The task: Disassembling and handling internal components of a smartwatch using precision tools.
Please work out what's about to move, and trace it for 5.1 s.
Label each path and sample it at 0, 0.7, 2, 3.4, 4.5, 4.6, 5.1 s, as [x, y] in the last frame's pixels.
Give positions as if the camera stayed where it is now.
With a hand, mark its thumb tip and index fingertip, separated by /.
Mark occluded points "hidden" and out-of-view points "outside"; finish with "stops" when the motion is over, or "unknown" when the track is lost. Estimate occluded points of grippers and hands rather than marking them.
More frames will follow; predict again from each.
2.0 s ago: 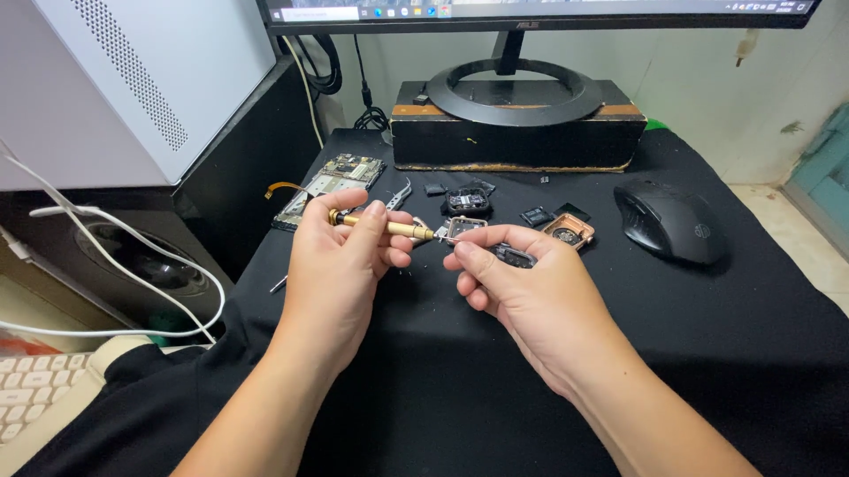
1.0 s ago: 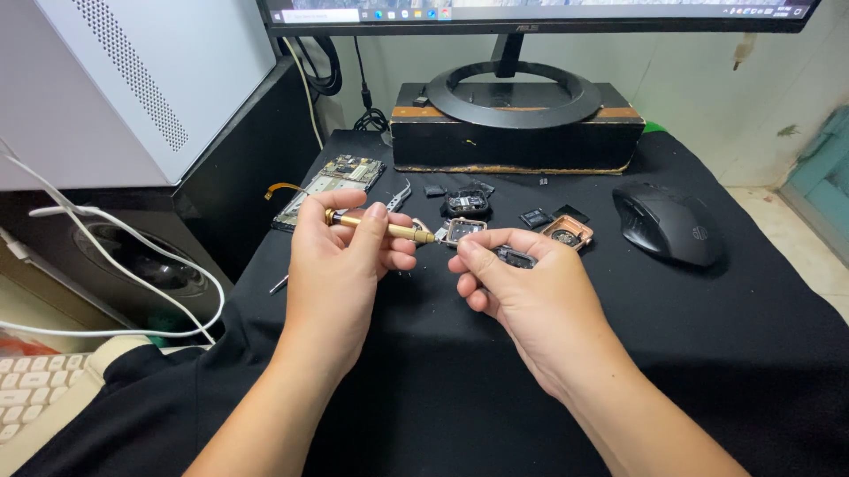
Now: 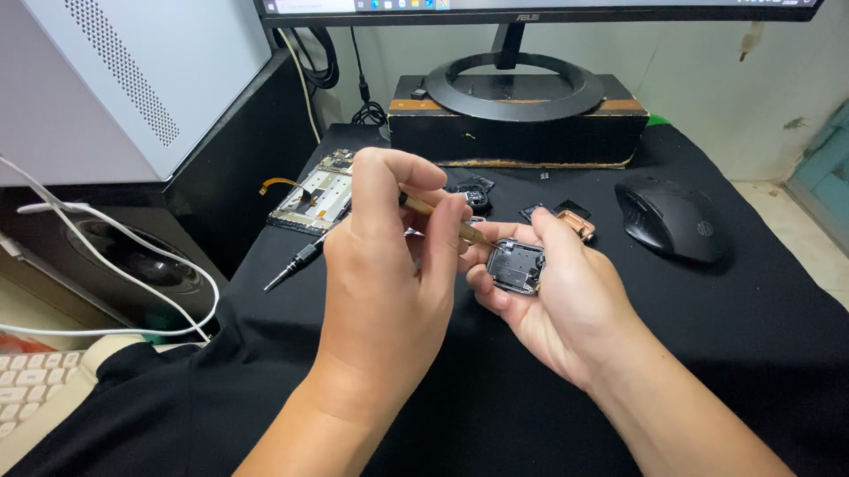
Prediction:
gold precision screwdriver: [435, 216] [444, 211] [432, 228] [435, 223] [430, 219] [398, 215] [330, 237]
left hand: [447, 201]/[432, 188] [469, 209]/[455, 192] [463, 223]/[464, 221] [450, 234]/[477, 201] [449, 217]/[471, 194] [416, 207]/[430, 170] [343, 226]/[350, 196]
right hand: [535, 208]/[478, 229] [533, 209]/[475, 229] [528, 208]/[470, 235] [531, 208]/[469, 234] [528, 209]/[467, 234] [518, 210]/[469, 237] [480, 233]/[472, 238]

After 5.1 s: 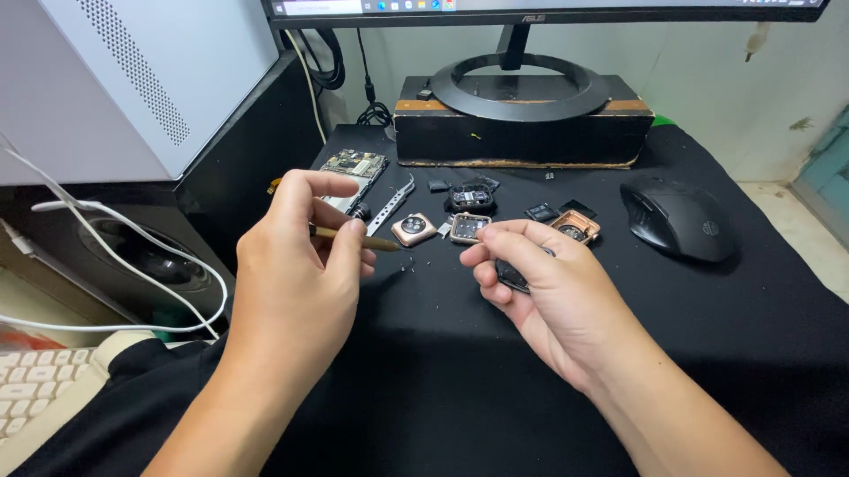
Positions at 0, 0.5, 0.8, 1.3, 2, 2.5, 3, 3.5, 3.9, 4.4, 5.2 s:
gold precision screwdriver: [338, 236] [355, 227] [375, 227] [380, 230] [376, 232] [421, 228] [428, 231] [437, 234] [431, 237] [427, 235] [434, 231]
opened black smartwatch case: [513, 274] [519, 255] [519, 255] [518, 256] [517, 256] [521, 264] stops
left hand: [351, 225]/[358, 195] [360, 208]/[348, 174] [373, 210]/[369, 173] [375, 214]/[371, 174] [374, 213]/[366, 173] [423, 216]/[431, 166] [445, 224]/[456, 178] [474, 227]/[470, 205] [456, 212]/[457, 218] [442, 224]/[459, 216] [452, 227]/[474, 232]
right hand: [486, 232]/[478, 237] [465, 244]/[458, 230] [462, 246]/[449, 234] [460, 246]/[460, 247] [460, 251]/[453, 247] [534, 210]/[467, 221] [532, 213]/[469, 224] [530, 214]/[467, 227] [529, 213]/[468, 228] [529, 214]/[466, 229] [533, 209]/[465, 228]

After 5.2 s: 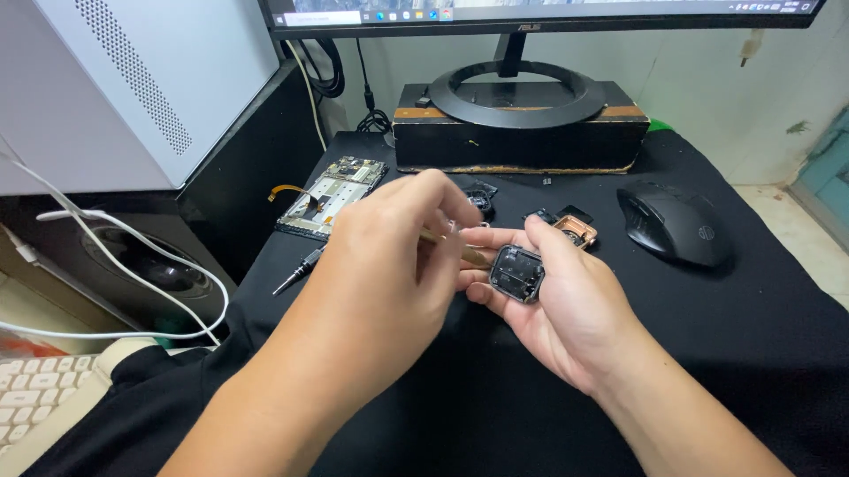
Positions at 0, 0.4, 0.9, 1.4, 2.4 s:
gold precision screwdriver: [430, 238] [432, 240] [432, 241] [427, 242] [349, 197]
left hand: [447, 234]/[470, 240] [461, 223]/[466, 229] [461, 224]/[466, 232] [447, 238]/[463, 218] [388, 172]/[408, 179]

